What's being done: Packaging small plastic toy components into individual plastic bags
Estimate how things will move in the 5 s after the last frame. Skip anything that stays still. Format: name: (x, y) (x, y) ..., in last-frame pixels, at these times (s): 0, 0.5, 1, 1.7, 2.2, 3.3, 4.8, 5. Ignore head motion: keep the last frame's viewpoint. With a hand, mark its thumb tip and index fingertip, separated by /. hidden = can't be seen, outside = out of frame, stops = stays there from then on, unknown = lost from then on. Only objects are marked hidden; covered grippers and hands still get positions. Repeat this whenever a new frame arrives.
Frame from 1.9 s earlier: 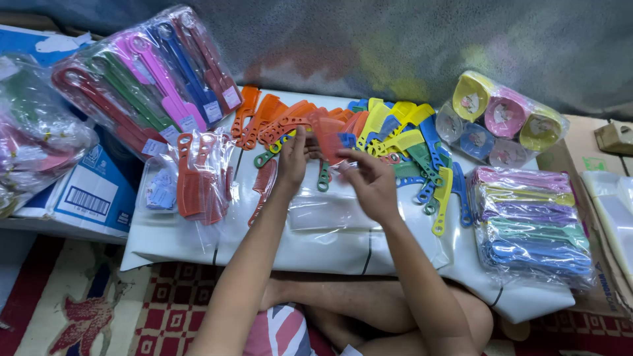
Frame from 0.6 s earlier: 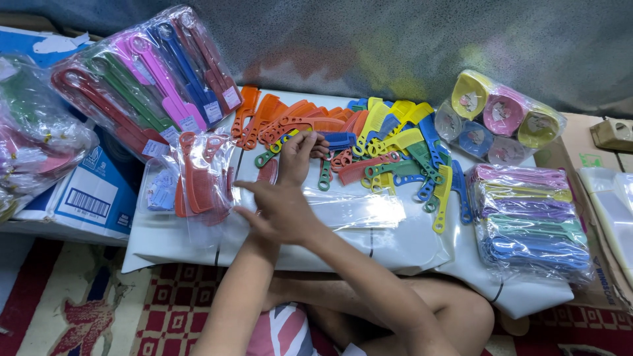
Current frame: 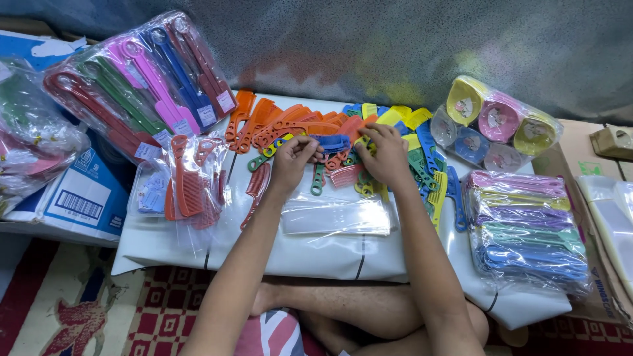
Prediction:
red plastic comb: hidden hidden (372, 131) (383, 129) (383, 129) (389, 137) (383, 128) (385, 129)
salmon-red plastic comb: (348, 175) (348, 175) (348, 175) (348, 175) (348, 175) (348, 175) (329, 134) (338, 153)
orange plastic comb: (257, 121) (257, 121) (257, 121) (257, 121) (259, 112) (272, 98) (288, 120) (288, 120)
left hand: (316, 142)/(319, 143) (326, 151)/(321, 143) (320, 146)/(318, 143) (327, 143)/(325, 139) (295, 140)/(291, 125) (268, 118)/(265, 112) (315, 145)/(309, 135) (318, 156)/(317, 145)
right hand: (359, 144)/(360, 131) (368, 142)/(378, 139) (363, 144)/(360, 133) (411, 128)/(403, 134) (408, 130)/(401, 136) (376, 140)/(382, 134) (387, 140)/(391, 131) (388, 141)/(389, 130)

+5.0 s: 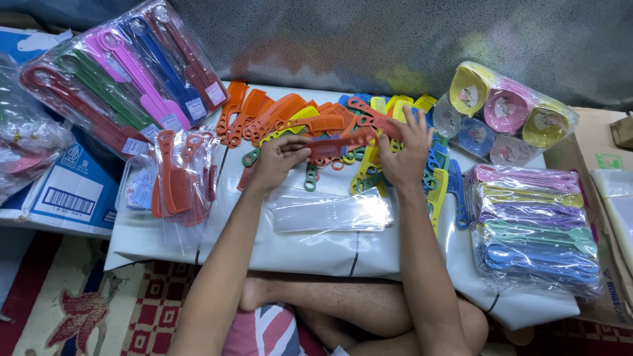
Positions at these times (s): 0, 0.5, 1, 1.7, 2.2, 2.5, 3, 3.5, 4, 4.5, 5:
salmon-red plastic comb: (331, 146) (327, 149) (326, 152) (327, 151) (325, 157) (325, 158) (321, 161) (323, 161) (320, 158) (339, 131) (355, 126)
left hand: (311, 149)/(310, 138) (302, 147)/(303, 139) (306, 150)/(307, 141) (304, 147)/(305, 139) (303, 143)/(304, 143) (307, 149)/(305, 140) (306, 153)/(305, 147) (317, 166)/(306, 149) (302, 149)/(300, 146) stops
right hand: (384, 133)/(385, 122) (354, 139)/(355, 129) (334, 153)/(343, 136) (336, 152)/(342, 137) (341, 149)/(341, 146) (342, 144)/(342, 148) (334, 156)/(335, 155) (337, 153)/(334, 153) (334, 161)/(332, 148) (357, 139)/(359, 131) (386, 133)/(383, 124)

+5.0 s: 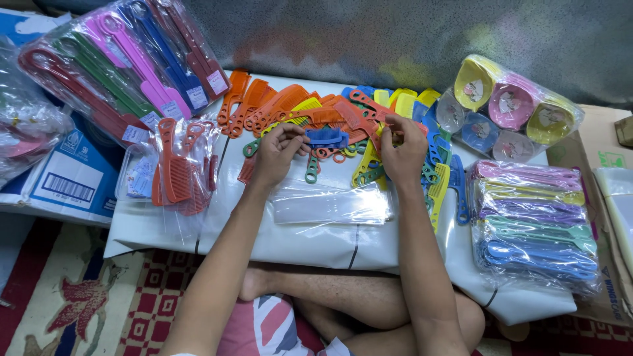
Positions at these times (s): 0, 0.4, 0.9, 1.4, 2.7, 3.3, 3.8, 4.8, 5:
orange plastic comb: (282, 103) (282, 103) (282, 103) (279, 99) (262, 106) (260, 107) (263, 107) (281, 116) (304, 118)
left hand: (301, 137)/(304, 133) (250, 112)/(250, 104) (248, 107)/(247, 94) (270, 108)/(262, 102) (251, 116)/(253, 108) (252, 118)/(257, 108) (254, 120)/(259, 110) (265, 121)/(270, 115) (283, 126)/(290, 120)
right hand: (389, 126)/(386, 117) (401, 124)/(395, 119) (396, 127)/(393, 124) (396, 130)/(395, 126) (395, 125)/(399, 123) (393, 120)/(395, 124) (394, 118)/(393, 121) (402, 111)/(395, 118) (372, 120)/(377, 114)

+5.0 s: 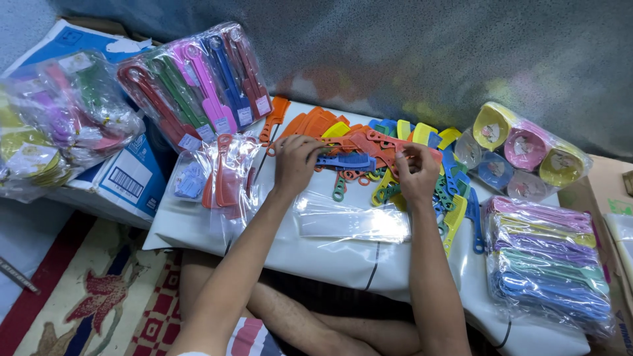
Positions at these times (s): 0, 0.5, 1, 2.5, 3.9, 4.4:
bagged orange-red combs: (228, 178) (228, 178) (226, 169) (234, 164) (217, 156) (217, 154)
stack of bagged red combs: (239, 180) (239, 180) (237, 172) (244, 168) (231, 162) (233, 161)
salmon-red plastic comb: (379, 149) (367, 165) (375, 153) stops
orange plastic comb: (341, 144) (360, 164) (368, 150) stops
left hand: (318, 150)/(325, 146) (350, 164)/(356, 158) (255, 203)/(236, 163) (248, 177)/(233, 152) (239, 181)/(222, 147) (247, 177)/(222, 136)
right hand: (400, 152)/(404, 147) (376, 168)/(376, 163) (389, 161)/(391, 159) stops

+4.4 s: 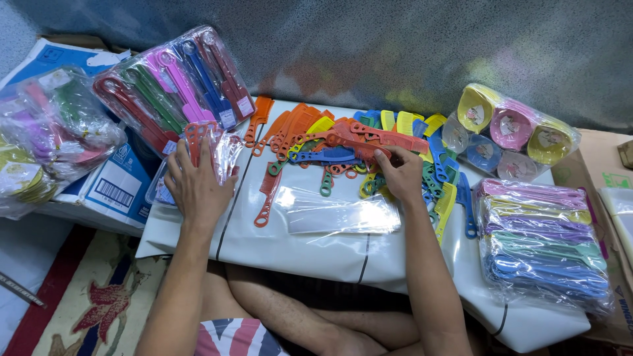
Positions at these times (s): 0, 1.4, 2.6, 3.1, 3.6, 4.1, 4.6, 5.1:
salmon-red plastic comb: (360, 143) (361, 143) (354, 130) (357, 144) (352, 144) (349, 143) (347, 145) (342, 147)
orange plastic comb: (352, 140) (354, 140) (346, 135) (349, 142) (345, 143) (342, 141) (341, 142) (336, 145)
clear plastic bag: hidden (337, 212) (308, 137) (300, 137) (305, 135) (309, 134) (320, 134) (324, 145)
left hand: (233, 179)/(204, 140) (313, 202)/(311, 196) (317, 135)/(313, 126) (313, 131)/(309, 130) (316, 137)/(310, 133) (317, 139)/(311, 134) (318, 141)/(315, 133) (331, 153)/(329, 146)
right hand: (379, 150)/(379, 149) (381, 148)/(381, 147) (365, 149)/(365, 129) (372, 151)/(366, 141) (364, 148)/(360, 137) (354, 154)/(360, 135) (349, 156)/(355, 138) (347, 158)/(352, 137)

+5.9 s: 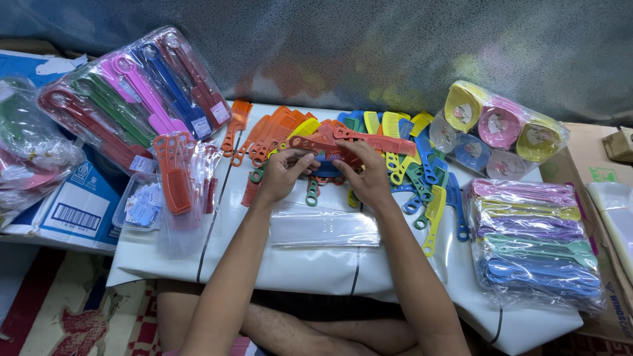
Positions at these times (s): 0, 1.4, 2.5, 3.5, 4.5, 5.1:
salmon-red plastic comb: (328, 149) (332, 144) (321, 144) (311, 142) (296, 148) (292, 151)
orange plastic comb: (321, 147) (324, 144) (314, 144) (304, 141) (288, 146) (285, 147)
clear plastic bag: (316, 148) (319, 144) (317, 143) (314, 140) (314, 146) (297, 147)
left hand: (311, 155)/(316, 155) (298, 148)/(290, 137) (297, 149)/(290, 139) (289, 144)/(284, 135) (299, 149)/(300, 145) (313, 158)/(305, 155)
right hand: (336, 159)/(336, 141) (354, 151)/(362, 129) (349, 149)/(353, 137) (338, 161)/(349, 130) (330, 174)/(340, 129) (334, 160)/(340, 145)

